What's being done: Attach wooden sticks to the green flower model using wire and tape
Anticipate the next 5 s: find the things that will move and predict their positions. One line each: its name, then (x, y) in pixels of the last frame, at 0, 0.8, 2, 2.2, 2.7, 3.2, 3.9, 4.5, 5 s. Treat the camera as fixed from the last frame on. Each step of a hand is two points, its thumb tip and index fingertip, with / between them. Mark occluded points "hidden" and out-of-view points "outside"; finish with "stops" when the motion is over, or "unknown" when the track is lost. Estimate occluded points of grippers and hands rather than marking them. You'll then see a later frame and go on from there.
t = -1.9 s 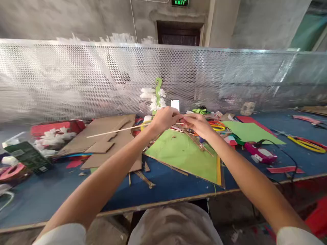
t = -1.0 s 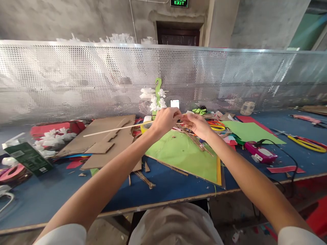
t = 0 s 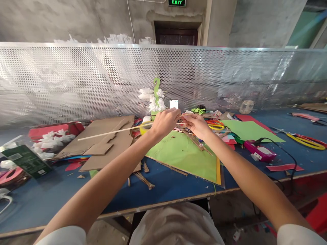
long thin wooden stick: (130, 128) (129, 129) (133, 129) (129, 121) (133, 124) (123, 133) (108, 112) (115, 119) (122, 120)
left hand: (178, 116)/(179, 119) (178, 117)/(178, 120) (179, 118)/(178, 122) (176, 120)/(176, 124) (178, 123)/(177, 127) (180, 124)/(177, 129) (162, 120)/(159, 124) (163, 121)/(160, 125) (165, 125)/(163, 129)
right hand: (183, 116)/(184, 115) (184, 114)/(185, 115) (184, 117)/(185, 115) (182, 120)/(183, 119) (179, 123)/(180, 122) (178, 123)/(179, 124) (160, 122)/(164, 125) (173, 106)/(177, 104) (175, 105)/(177, 104)

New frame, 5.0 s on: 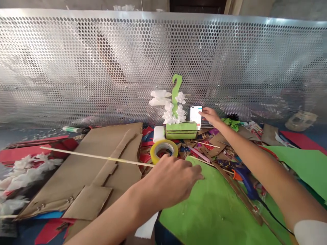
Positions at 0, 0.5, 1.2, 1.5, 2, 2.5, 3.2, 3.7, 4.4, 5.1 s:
long thin wooden stick: (124, 161) (121, 161) (107, 160) (109, 159) (117, 158) (117, 157) (118, 157) (120, 157) (116, 161) (115, 180)
left hand: (200, 177)/(193, 178) (195, 175)/(189, 178) (195, 183)/(185, 186) (195, 186)/(184, 188) (193, 188)/(185, 190) (193, 188)/(185, 190) (193, 190)/(186, 192) (192, 189)/(184, 194) (182, 177)/(182, 183) (189, 163)/(184, 170)
right hand: (197, 113)/(200, 112) (198, 116)/(200, 114) (197, 116)/(199, 114) (197, 115)/(199, 114) (198, 116)/(199, 114) (199, 120)/(199, 115) (196, 115)/(199, 115) (197, 119)/(199, 116) (205, 122)/(205, 120) (196, 162)/(192, 164)

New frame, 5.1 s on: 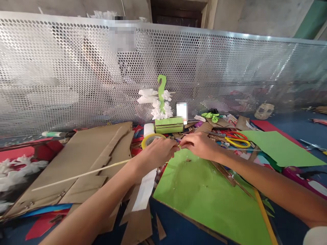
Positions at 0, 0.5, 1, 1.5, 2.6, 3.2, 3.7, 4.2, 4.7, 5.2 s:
long thin wooden stick: (110, 166) (114, 157) (120, 165) (123, 154) (120, 164) (118, 161) (120, 160) (115, 164) (118, 159) (121, 157)
left hand: (176, 147)/(173, 154) (178, 144)/(176, 149) (178, 141)/(177, 147) (178, 147)/(178, 150) (184, 158)/(179, 161) (177, 158)/(175, 162) (175, 152)/(170, 161) (172, 153)/(170, 162) (173, 149)/(170, 156) (174, 147)/(171, 154)
right hand: (182, 146)/(179, 148) (179, 142)/(180, 144) (183, 140)/(180, 141) (184, 144)/(181, 149) (190, 158)/(190, 166) (185, 158)/(185, 160) (185, 151)/(181, 152) (183, 150)/(184, 154) (186, 145)/(182, 150) (188, 146)/(185, 149)

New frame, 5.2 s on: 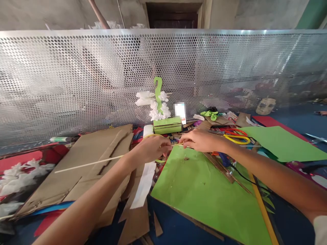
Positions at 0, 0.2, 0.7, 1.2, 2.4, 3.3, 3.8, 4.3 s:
long thin wooden stick: (119, 157) (120, 156) (122, 155) (120, 161) (174, 133) (162, 101) (129, 163) (135, 180)
right hand: (184, 144)/(181, 147) (184, 144)/(184, 146) (184, 142)/(185, 146) (184, 140)/(182, 143) (220, 128)/(224, 131) (186, 139)/(177, 136) (190, 146)/(189, 146) (188, 160)/(188, 160)

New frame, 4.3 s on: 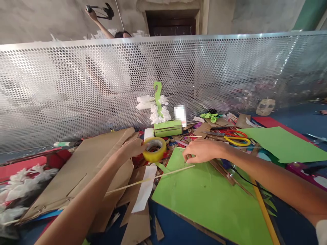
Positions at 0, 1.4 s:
right hand: (188, 163)/(188, 163) (191, 155)/(180, 141)

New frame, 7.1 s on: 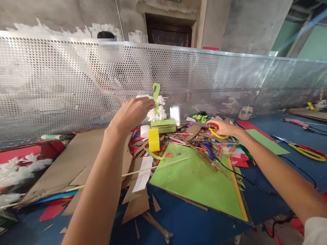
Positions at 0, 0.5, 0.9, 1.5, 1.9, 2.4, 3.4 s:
yellow tape roll: (154, 140) (154, 140) (154, 140) (154, 140) (154, 140) (147, 144) (159, 148)
yellow-handled scissors: (216, 132) (180, 136) (175, 132) (214, 134) (216, 137) stops
left hand: (152, 107)/(157, 109) (150, 106)/(156, 109) (150, 106)/(156, 109) (155, 128)/(153, 133) (146, 127)/(145, 133) (135, 126)/(136, 133) (182, 128)/(180, 133)
right hand: (210, 135)/(206, 126) (179, 142)/(175, 133) (173, 135)/(171, 131) (210, 137)/(206, 132) (176, 137)/(176, 123) (138, 148)/(138, 125) (185, 149)/(182, 148)

